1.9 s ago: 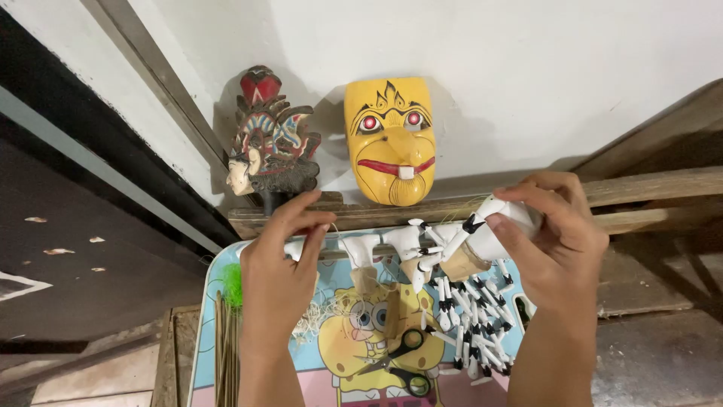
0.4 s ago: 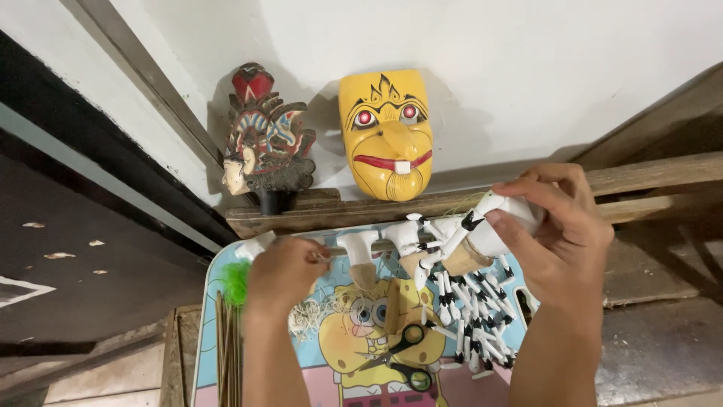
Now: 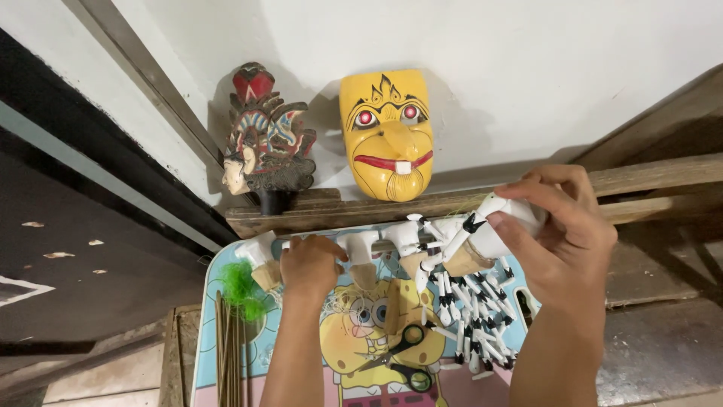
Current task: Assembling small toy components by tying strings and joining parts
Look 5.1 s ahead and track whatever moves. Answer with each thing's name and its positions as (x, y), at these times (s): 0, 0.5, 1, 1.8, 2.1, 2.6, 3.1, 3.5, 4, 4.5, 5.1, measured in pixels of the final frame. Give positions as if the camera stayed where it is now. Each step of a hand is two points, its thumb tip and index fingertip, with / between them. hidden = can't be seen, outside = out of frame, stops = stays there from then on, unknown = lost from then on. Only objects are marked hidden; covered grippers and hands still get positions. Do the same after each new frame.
white wooden puppet torso with jointed arm: (488, 236) (488, 236) (486, 237) (470, 239) (456, 245) (449, 251) stops
short piece of white string: (329, 252) (333, 243) (338, 233) (361, 254) (362, 257) (377, 251) (375, 246) (379, 249) (379, 247) (381, 248) (393, 249)
left hand: (337, 269)/(347, 267) (332, 258)/(340, 260) (328, 233)/(333, 233) (346, 245)/(345, 232) (342, 255)/(344, 245) (354, 247)/(356, 235) (365, 246)/(365, 235) (369, 248)/(370, 237) (372, 245)/(373, 235) (372, 248)/(373, 240) (391, 249)/(393, 244)
right hand: (491, 217)/(505, 193) (493, 216)/(506, 191) (492, 216)/(506, 192) (471, 219)/(480, 196) (448, 230)/(451, 205) (437, 241)/(438, 217) (442, 238)/(443, 215) (446, 233)/(447, 212) stops

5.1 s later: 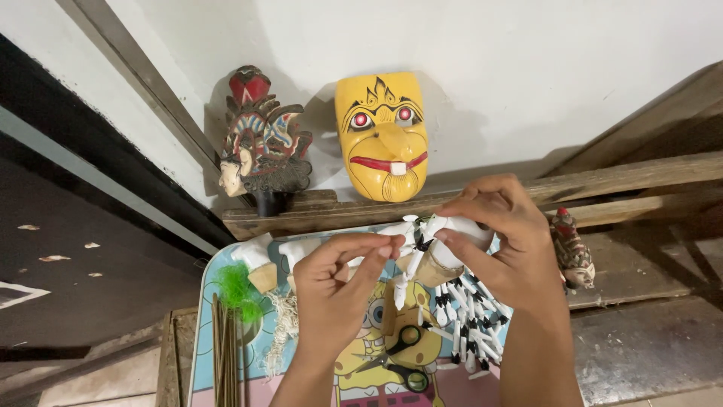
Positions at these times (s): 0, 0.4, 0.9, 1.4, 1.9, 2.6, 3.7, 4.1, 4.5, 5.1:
short piece of white string: (391, 250) (390, 237) (389, 239) (381, 242) (384, 242) (391, 247) (391, 253) (383, 253) (388, 256) (399, 271)
left hand: (388, 249)/(391, 245) (386, 242)/(387, 235) (386, 243)/(378, 233) (389, 250)/(376, 241) (395, 249)/(383, 240) (411, 263)/(380, 226) (394, 258)/(369, 206) (381, 262)/(379, 235) (386, 268)/(382, 248) (390, 269)/(394, 269)
right hand: (442, 234)/(441, 212) (443, 235)/(442, 213) (443, 233)/(442, 212) (441, 234)/(440, 213) (441, 234)/(439, 211) (440, 233)/(439, 212) (452, 228)/(456, 205) stops

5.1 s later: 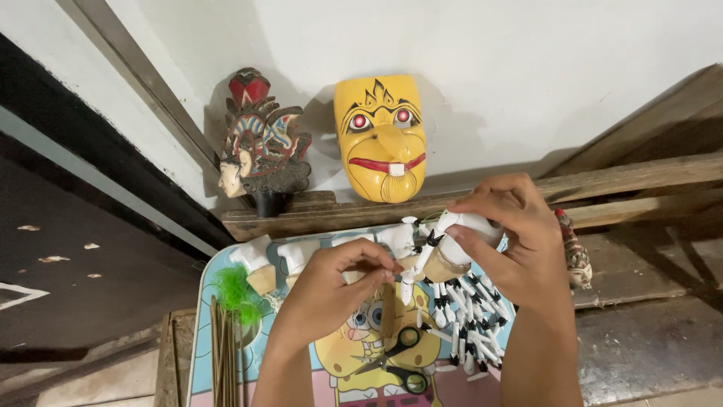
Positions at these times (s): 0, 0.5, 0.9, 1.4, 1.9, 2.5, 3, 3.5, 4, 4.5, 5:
white wooden puppet torso with jointed arm: (455, 245) (456, 245) (457, 244) (458, 245) (461, 247) (469, 245) (477, 242) (470, 247) (461, 258) (457, 258) (449, 261)
short piece of white string: (396, 272) (389, 256) (395, 265) (394, 255) (379, 245) (378, 252) (372, 271) (385, 285) (412, 266) (408, 271) (404, 249)
left hand: (388, 271)/(391, 270) (378, 262)/(386, 250) (388, 267)/(390, 270) (385, 264)/(398, 251) (371, 245)/(373, 238) (357, 254)/(366, 249) (333, 287)/(347, 292) (372, 278)/(380, 255) (405, 266)/(418, 256) (404, 269)/(410, 267) (381, 256)/(409, 238)
right hand: (451, 228)/(453, 207) (453, 229)/(455, 206) (454, 227)/(456, 207) (455, 229)/(456, 206) (457, 232)/(461, 210) (465, 232)/(472, 210) (477, 231)/(488, 207) (470, 235)/(479, 212) (455, 245)/(462, 223) (452, 246)/(456, 224) (442, 250)/(441, 225)

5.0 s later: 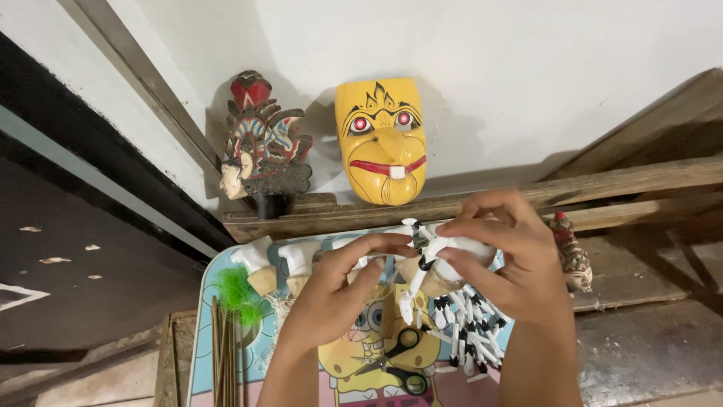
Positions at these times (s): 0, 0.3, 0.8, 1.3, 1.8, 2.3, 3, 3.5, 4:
white wooden puppet torso with jointed arm: (450, 261) (441, 264) (435, 261) (435, 260) (436, 264) (431, 265) (400, 260) (388, 261) (394, 261)
left hand: (382, 257)/(410, 239) (410, 275)/(405, 251) (397, 256)/(396, 238) (394, 255)/(394, 249) (393, 256)/(393, 252) (394, 256)/(394, 252) (361, 258)/(364, 255) (352, 264)/(347, 259) (364, 261)/(355, 258)
right hand: (442, 251)/(441, 226) (431, 256)/(423, 235) (419, 257)/(413, 240) (417, 259)/(410, 241) (412, 264)/(408, 247) (409, 262)/(407, 248) (396, 287)/(428, 259) (384, 288)/(404, 254) (420, 265)/(408, 256)

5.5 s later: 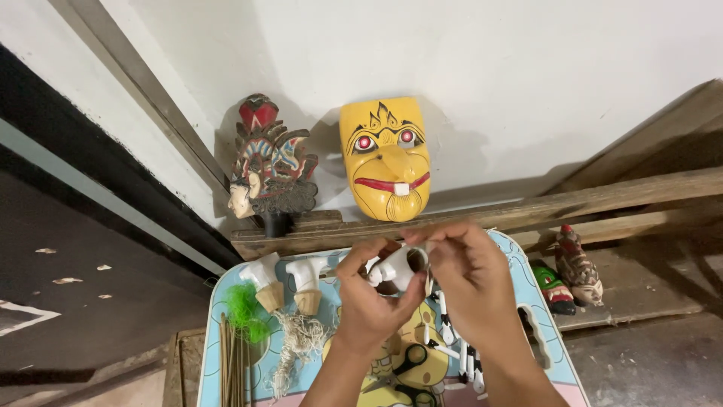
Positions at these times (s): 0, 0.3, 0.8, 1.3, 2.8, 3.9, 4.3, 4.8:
white wooden puppet torso with jointed arm: (398, 269) (394, 255) (400, 262) (398, 268) (423, 262) (429, 277) (428, 269) (427, 264)
short piece of white string: hidden hidden hidden hidden (379, 260) (388, 268) (386, 260) (395, 262)
tangled bundle of cream strings: (298, 341) (298, 341) (298, 341) (298, 341) (362, 320) (383, 314) stops
left hand: (417, 277)/(377, 244) (411, 267)/(363, 224) (418, 273)/(401, 243) (414, 280)/(398, 251) (385, 269)/(388, 266) (397, 273)/(399, 267) (393, 269)/(390, 261) (393, 265)/(391, 259)
right hand: (434, 246)/(425, 243) (453, 224)/(452, 235) (477, 224)/(477, 225) (486, 227)/(483, 226) (414, 275)/(415, 239) (414, 283)/(415, 260) (411, 271)/(415, 246) (409, 275)/(401, 234)

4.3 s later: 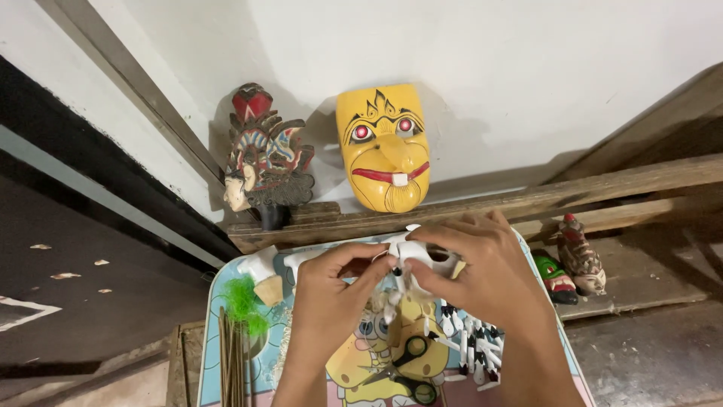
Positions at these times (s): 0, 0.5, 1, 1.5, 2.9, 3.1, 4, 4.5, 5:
white wooden puppet torso with jointed arm: (427, 262) (426, 257) (429, 261) (437, 261) (436, 264) (435, 264) (435, 275) (440, 272) (440, 271)
short piece of white string: (384, 253) (393, 255) (398, 261) (399, 262) (405, 262) (406, 262) (393, 270) (388, 270) (383, 270)
tangled bundle of cream strings: (382, 309) (380, 313) (379, 315) (379, 312) (382, 320) (389, 317) (371, 324) (366, 323) (357, 325)
left hand: (392, 262)/(388, 253) (391, 258)/(389, 251) (385, 261)/(391, 263) (386, 265)/(388, 272) (402, 271)/(403, 245) (404, 274)/(409, 260) (380, 271)/(366, 291) (365, 272)/(345, 292) (353, 273)/(333, 291)
right hand: (410, 264)/(414, 239) (407, 268)/(399, 227) (405, 261)/(402, 245) (416, 262)/(411, 241) (417, 266)/(409, 244) (418, 266)/(410, 242) (411, 280)/(408, 258) (419, 277)/(414, 255) (421, 278)/(416, 251)

